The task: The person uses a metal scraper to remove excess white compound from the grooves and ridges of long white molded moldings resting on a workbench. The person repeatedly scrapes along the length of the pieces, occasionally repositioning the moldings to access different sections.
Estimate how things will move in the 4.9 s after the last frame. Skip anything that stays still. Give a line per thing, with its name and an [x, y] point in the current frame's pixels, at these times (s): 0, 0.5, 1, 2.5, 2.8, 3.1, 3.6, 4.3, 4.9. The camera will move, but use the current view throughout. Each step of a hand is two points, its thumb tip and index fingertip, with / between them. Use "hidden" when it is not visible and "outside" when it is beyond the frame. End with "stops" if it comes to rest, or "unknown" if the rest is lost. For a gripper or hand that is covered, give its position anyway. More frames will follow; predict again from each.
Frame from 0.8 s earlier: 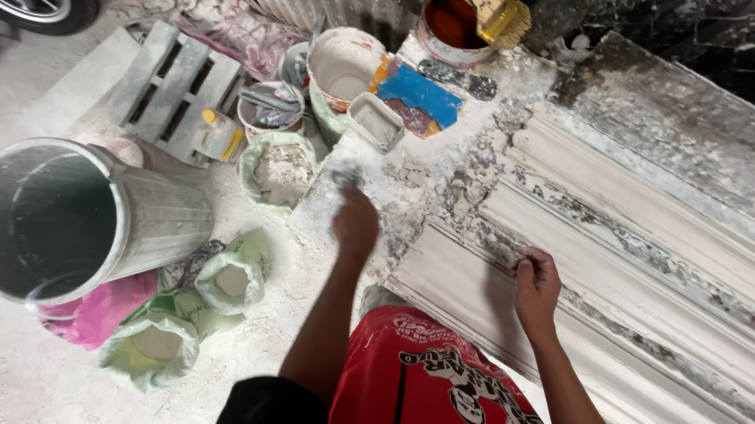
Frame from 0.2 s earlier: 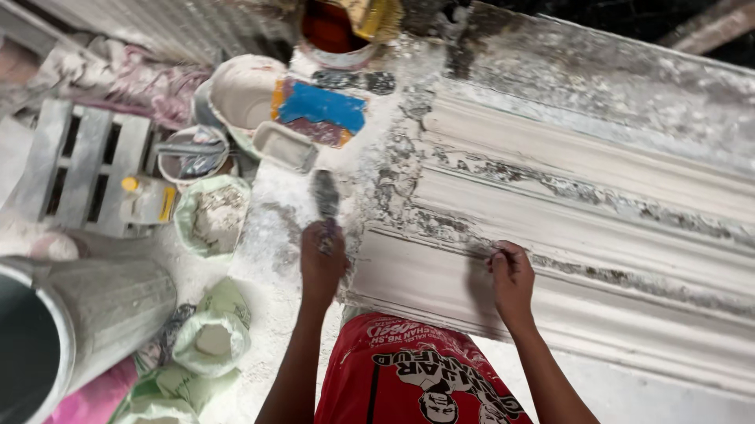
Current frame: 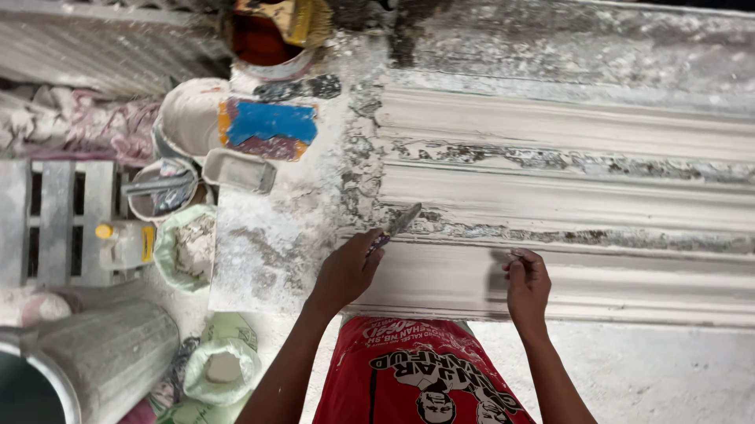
metal scraper: [396, 226] [388, 214] [385, 212] [420, 215] [424, 215] [433, 212] [426, 211] [429, 218] [440, 216]
left hand: [378, 250]/[377, 229] [361, 238]/[371, 228] [355, 234]/[367, 225] [392, 236]/[402, 229] [398, 234]/[406, 226] [408, 226]/[418, 222] [403, 225]/[411, 221] [404, 237]/[413, 226] [417, 234]/[425, 228]
right hand: [515, 262]/[512, 253] [540, 299]/[540, 289] [594, 336]/[599, 331] [607, 344]/[587, 343] [601, 344]/[582, 336] [610, 342]/[600, 332] [636, 341]/[633, 332] [628, 346]/[626, 341] [634, 344]/[628, 336]

